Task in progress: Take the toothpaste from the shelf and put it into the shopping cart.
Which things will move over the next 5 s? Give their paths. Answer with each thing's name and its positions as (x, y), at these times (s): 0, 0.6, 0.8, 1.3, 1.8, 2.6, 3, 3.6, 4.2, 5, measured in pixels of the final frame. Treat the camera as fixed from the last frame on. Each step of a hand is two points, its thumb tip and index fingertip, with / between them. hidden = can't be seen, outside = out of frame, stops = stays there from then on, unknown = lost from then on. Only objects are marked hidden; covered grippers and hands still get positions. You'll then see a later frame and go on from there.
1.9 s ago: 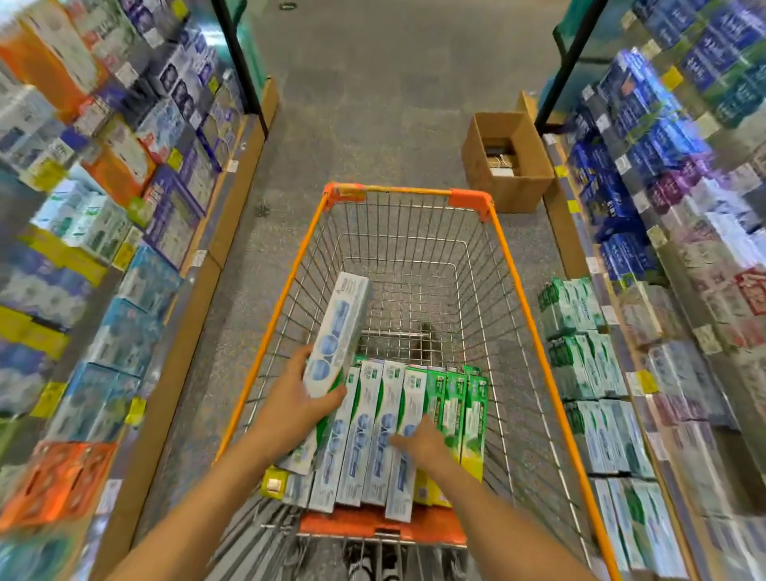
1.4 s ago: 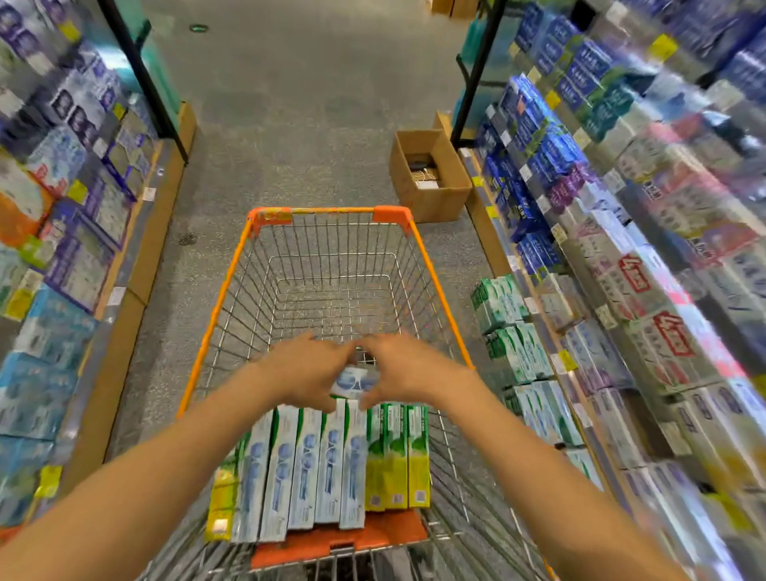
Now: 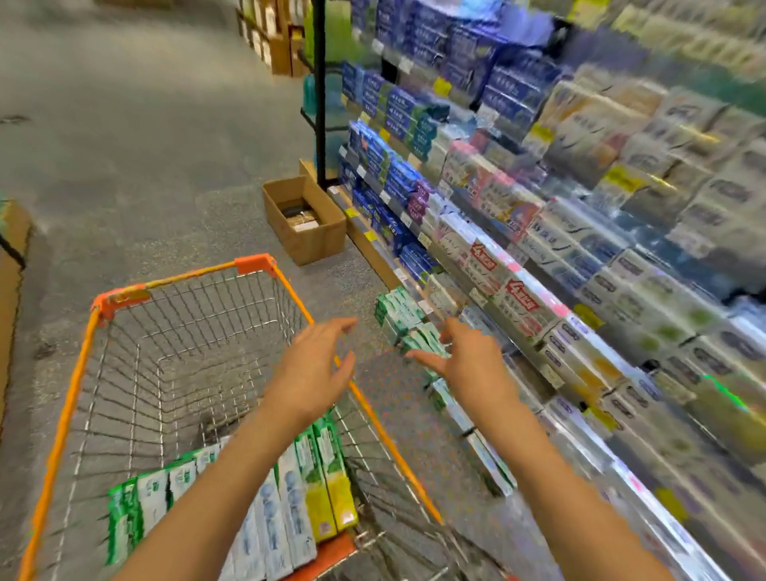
white and green toothpaste box: hidden hidden hidden hidden (513, 444) (506, 450) (519, 450) (615, 326) (546, 307) (204, 416)
white and green toothpaste box: hidden hidden hidden hidden (523, 441) (516, 445) (526, 441) (623, 306) (581, 259) (255, 435)
left hand: (351, 350)/(353, 317) (666, 389)/(662, 360) (649, 388)/(644, 366) (558, 410)/(560, 394) (506, 447)/(526, 421) (493, 455)/(510, 429) (502, 453)/(514, 429) (605, 340)/(608, 291) (556, 340)/(505, 258) (231, 431)/(190, 430)
right hand: (405, 354)/(434, 329) (763, 414)/outside (741, 412)/(751, 406) (603, 423)/(611, 420) (522, 452)/(534, 442) (505, 468)/(521, 447) (516, 470)/(539, 446) (623, 355)/(637, 305) (574, 320)/(558, 228) (174, 442)/(238, 384)

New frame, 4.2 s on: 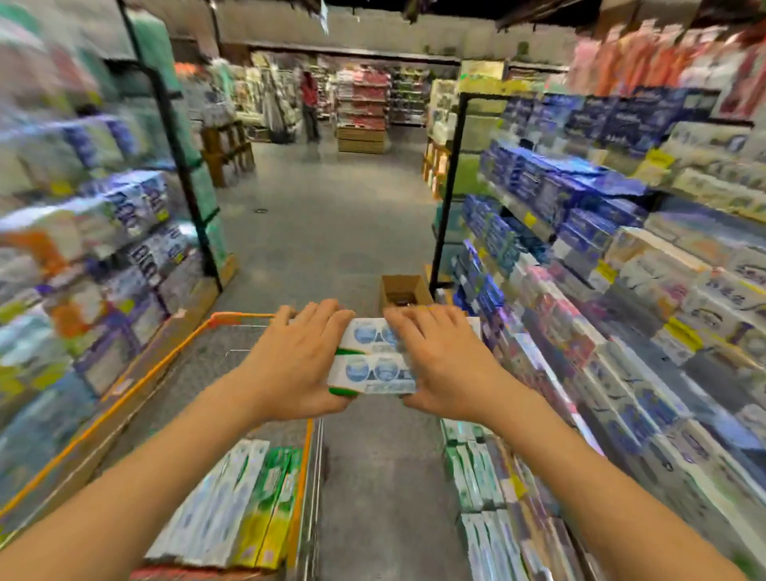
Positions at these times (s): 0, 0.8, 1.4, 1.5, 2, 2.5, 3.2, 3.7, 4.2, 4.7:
white and green toothpaste box: (373, 373) (168, 368) (161, 424) (153, 432) (120, 436) (158, 463) (214, 433) (258, 476) (278, 480) (273, 492)
white and green toothpaste box: (377, 333) (172, 382) (259, 441) (262, 456) (238, 478) (260, 485) (226, 465) stops
left hand: (354, 393)/(344, 323) (166, 376)/(157, 372) (179, 417)/(175, 413) (171, 425)/(167, 419) (139, 425)/(132, 423) (176, 450)/(165, 452) (225, 447)/(206, 419) (165, 461)/(166, 452) (181, 469)/(184, 461) (191, 477)/(195, 467)
right hand: (403, 396)/(398, 315) (136, 363)/(209, 369) (248, 431)/(264, 433) (249, 447)/(268, 445) (243, 485)/(226, 472) (266, 495)/(253, 485) (187, 420)/(217, 420) (264, 481)/(244, 476) (285, 490)/(263, 479) (284, 516)/(257, 497)

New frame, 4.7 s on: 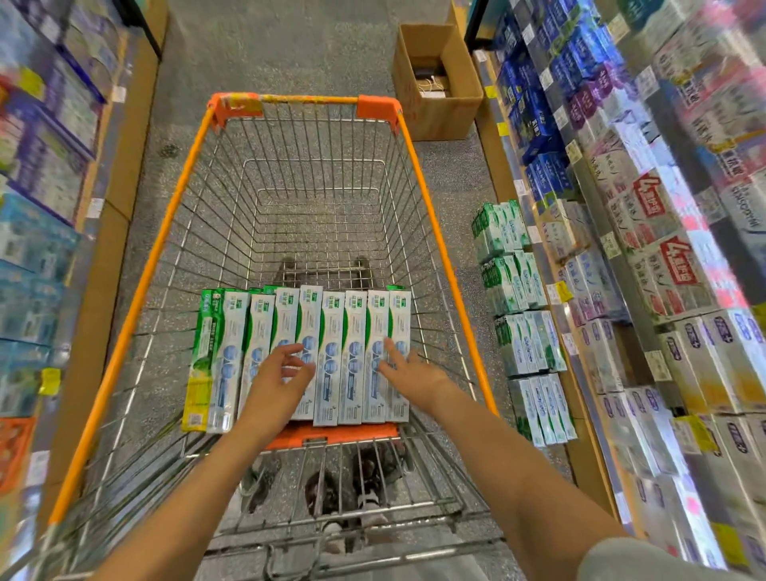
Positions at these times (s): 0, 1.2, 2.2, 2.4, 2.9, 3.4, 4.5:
left hand: (312, 360)/(305, 344) outside (626, 428)/(627, 421) (575, 422)/(589, 410) (536, 431)/(547, 404) (549, 422)/(570, 408) (535, 425)/(548, 414)
right hand: (424, 380)/(378, 358) outside (668, 472)/(665, 457) (615, 448)/(617, 435) (555, 431)/(575, 421) (554, 428)/(574, 426) (545, 441)/(564, 434)

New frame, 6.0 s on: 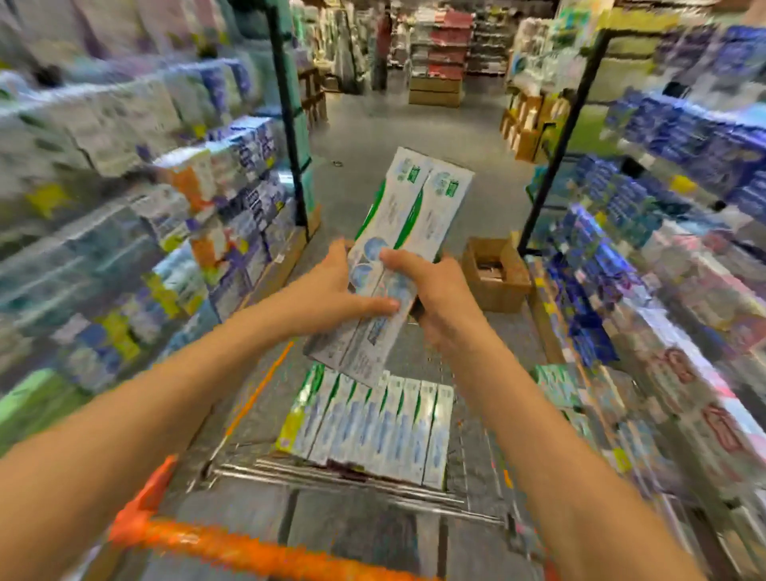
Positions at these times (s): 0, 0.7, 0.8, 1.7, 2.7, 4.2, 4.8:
white and green toothpaste box: (371, 254) (308, 370) (305, 380) (303, 395) (291, 408) stops
white and green toothpaste box: (403, 276) (366, 374) (363, 382) (318, 394) (311, 407) stops
left hand: (402, 296)/(369, 246) (316, 371)/(295, 355) (313, 381)/(297, 369) (299, 388)/(292, 363) (380, 291)/(376, 284) outside outside
right hand: (370, 253)/(382, 253) (355, 348)/(370, 357) (352, 359)/(366, 368) (300, 374)/(327, 387) (404, 314)/(440, 304) outside outside

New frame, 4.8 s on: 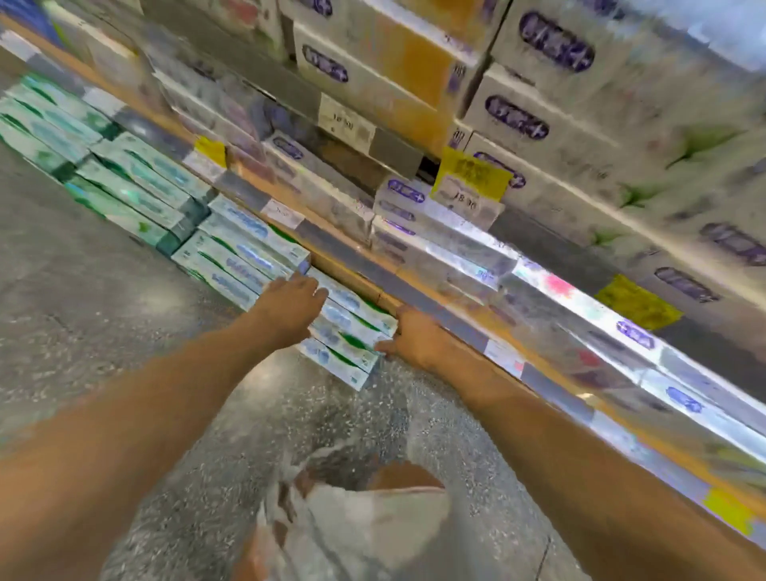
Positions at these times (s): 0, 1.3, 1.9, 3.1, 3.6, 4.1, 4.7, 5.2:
white and green toothpaste box: (335, 297) (152, 6) hidden hidden hidden hidden hidden hidden
white and green toothpaste box: (330, 315) (158, 93) hidden hidden hidden hidden hidden hidden
left hand: (310, 328)/(323, 282) (70, 170)/outside unknown
right hand: (371, 346)/(390, 322) (136, 91)/outside unknown

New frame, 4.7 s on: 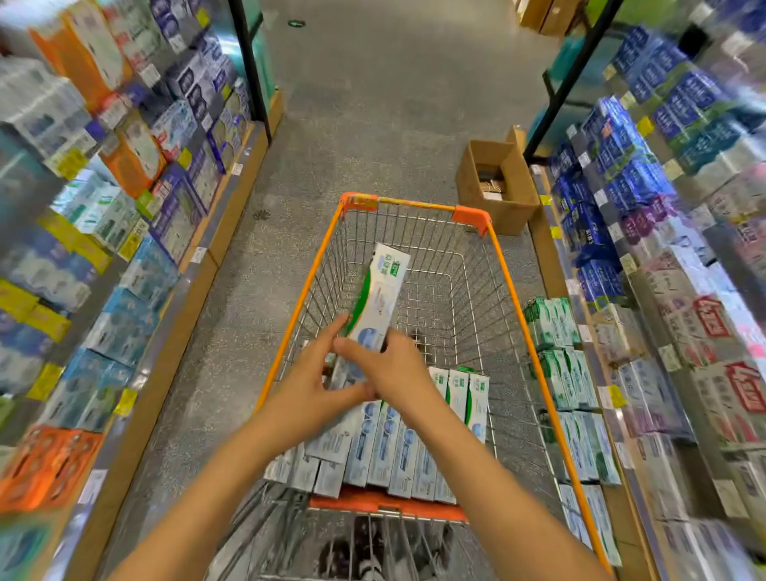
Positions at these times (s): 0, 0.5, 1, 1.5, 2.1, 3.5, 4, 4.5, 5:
white and green toothpaste box: (363, 350) (364, 426) (370, 420) (370, 420) hidden hidden hidden hidden hidden
pair of white and green toothpaste boxes: hidden hidden hidden hidden outside (571, 524) (577, 533) (732, 536) outside
left hand: (383, 382)/(359, 310) (257, 393)/(262, 353) (307, 417)/(311, 385) (713, 460)/(734, 422) outside (572, 515)/(593, 514) (565, 515)/(593, 514) (721, 541)/(737, 508) outside
right hand: (334, 341)/(343, 335) (352, 418)/(372, 425) (360, 419)/(394, 388) outside outside (575, 539)/(598, 539) (569, 555)/(597, 556) outside outside

